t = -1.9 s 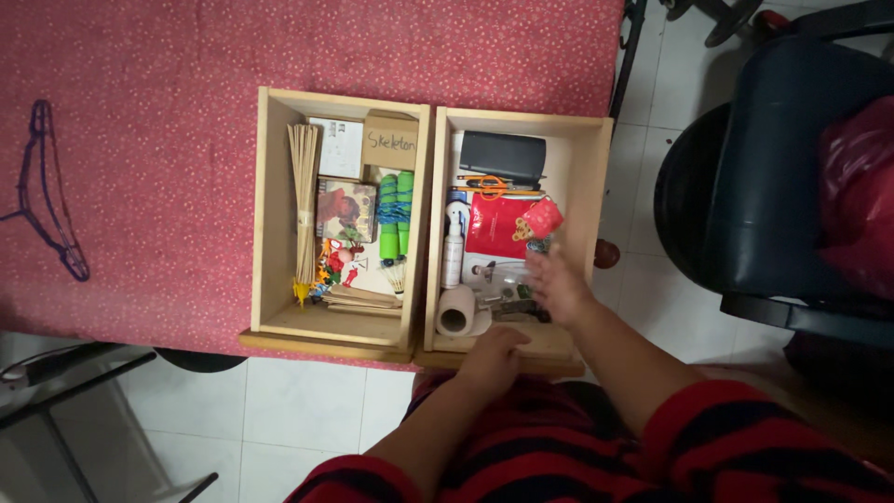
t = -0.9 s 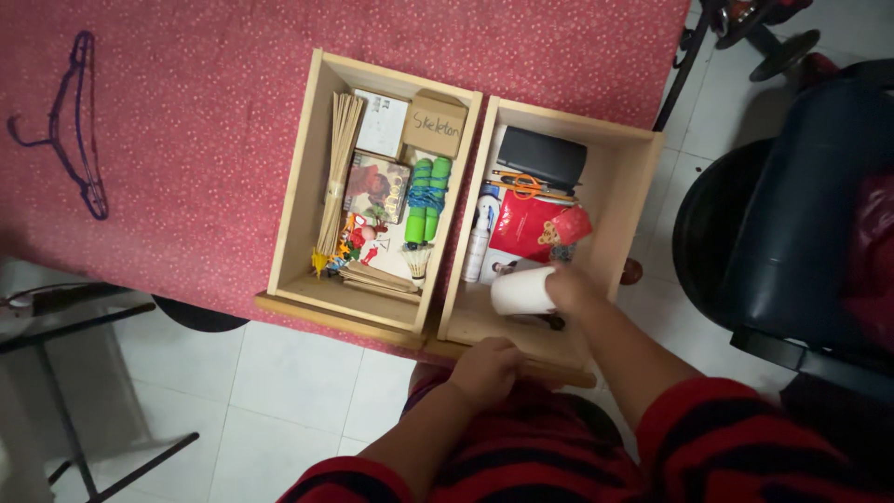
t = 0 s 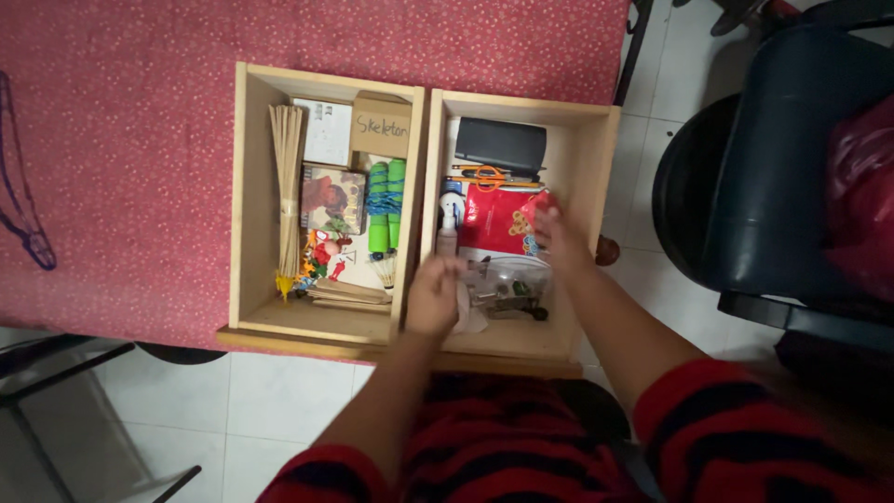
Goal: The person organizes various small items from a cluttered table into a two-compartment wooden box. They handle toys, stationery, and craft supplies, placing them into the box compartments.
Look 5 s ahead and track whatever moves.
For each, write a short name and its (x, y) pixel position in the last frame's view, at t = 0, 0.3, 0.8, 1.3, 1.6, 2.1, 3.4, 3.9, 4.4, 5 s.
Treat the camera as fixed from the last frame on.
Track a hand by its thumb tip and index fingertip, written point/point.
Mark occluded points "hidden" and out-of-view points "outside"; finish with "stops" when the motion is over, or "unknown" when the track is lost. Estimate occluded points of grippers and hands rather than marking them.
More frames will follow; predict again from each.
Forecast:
red printed packet: (500, 221) (511, 222) (512, 218) (497, 231) (485, 242) (500, 233) (509, 219) (507, 263) (504, 230) (486, 227)
flat wooden craft sticks: hidden hidden hidden hidden hidden hidden (471, 223) (317, 220) (296, 226) (369, 250)
left hand: (452, 270)/(462, 266) (478, 205)/(479, 189) (470, 160)/(454, 145) (494, 254)/(487, 237) (488, 250)/(477, 235) (487, 257)/(485, 239) (476, 212)/(468, 213) (327, 222)/(324, 216) (307, 237)/(304, 229) (368, 257)/(368, 245)
right hand: (551, 206)/(535, 210) (544, 192)/(547, 198) (545, 175)/(544, 174) (520, 232)/(524, 225) (509, 264)/(503, 260) (542, 228)/(532, 217) (548, 228)/(543, 221) (536, 255)/(528, 245) (532, 213)/(528, 211) (456, 225)/(456, 210)

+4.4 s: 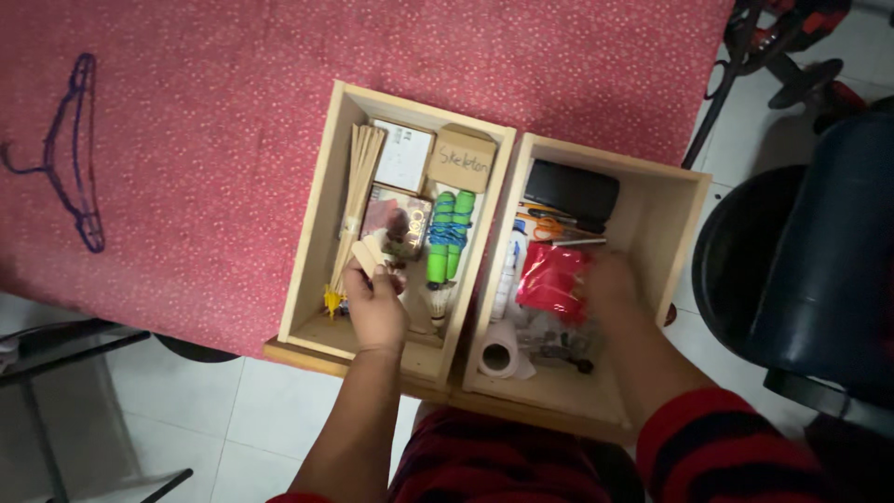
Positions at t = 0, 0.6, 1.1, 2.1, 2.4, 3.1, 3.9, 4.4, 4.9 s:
flat wooden craft sticks: (370, 256) (430, 286) (347, 295) hidden hidden hidden hidden hidden hidden
left hand: (380, 268)/(377, 260) (429, 294)/(430, 281) (352, 297)/(349, 282) (256, 457)/(269, 437) outside outside outside outside outside
right hand: (587, 268)/(582, 265) (527, 276)/(531, 261) (372, 316)/(369, 296) (330, 424)/(304, 414) outside outside outside outside outside

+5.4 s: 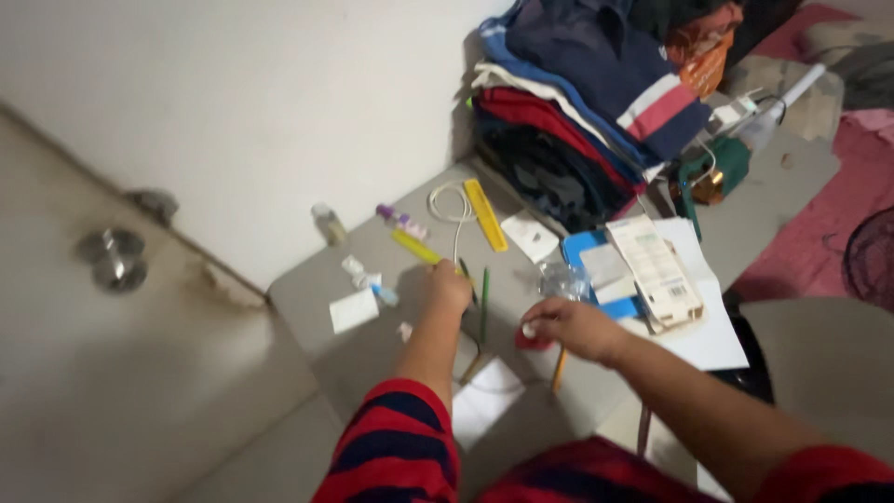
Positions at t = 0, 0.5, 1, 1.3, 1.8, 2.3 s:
translucent yellow-green comb: (423, 251) (434, 257) (415, 270) (488, 259) (537, 253) (537, 264)
solid yellow comb: (485, 215) (485, 215) (485, 215) (485, 215) (457, 218) (463, 261)
left hand: (465, 273)/(457, 266) (457, 281)/(450, 263) (456, 287)/(448, 276) (505, 295)/(500, 254) (481, 245)/(466, 227) (476, 289)/(470, 285)
right hand: (532, 328)/(525, 324) (496, 304)/(491, 305) (481, 292)/(476, 290) (499, 268)/(483, 275) (550, 268)/(526, 274) (546, 289)/(537, 291)

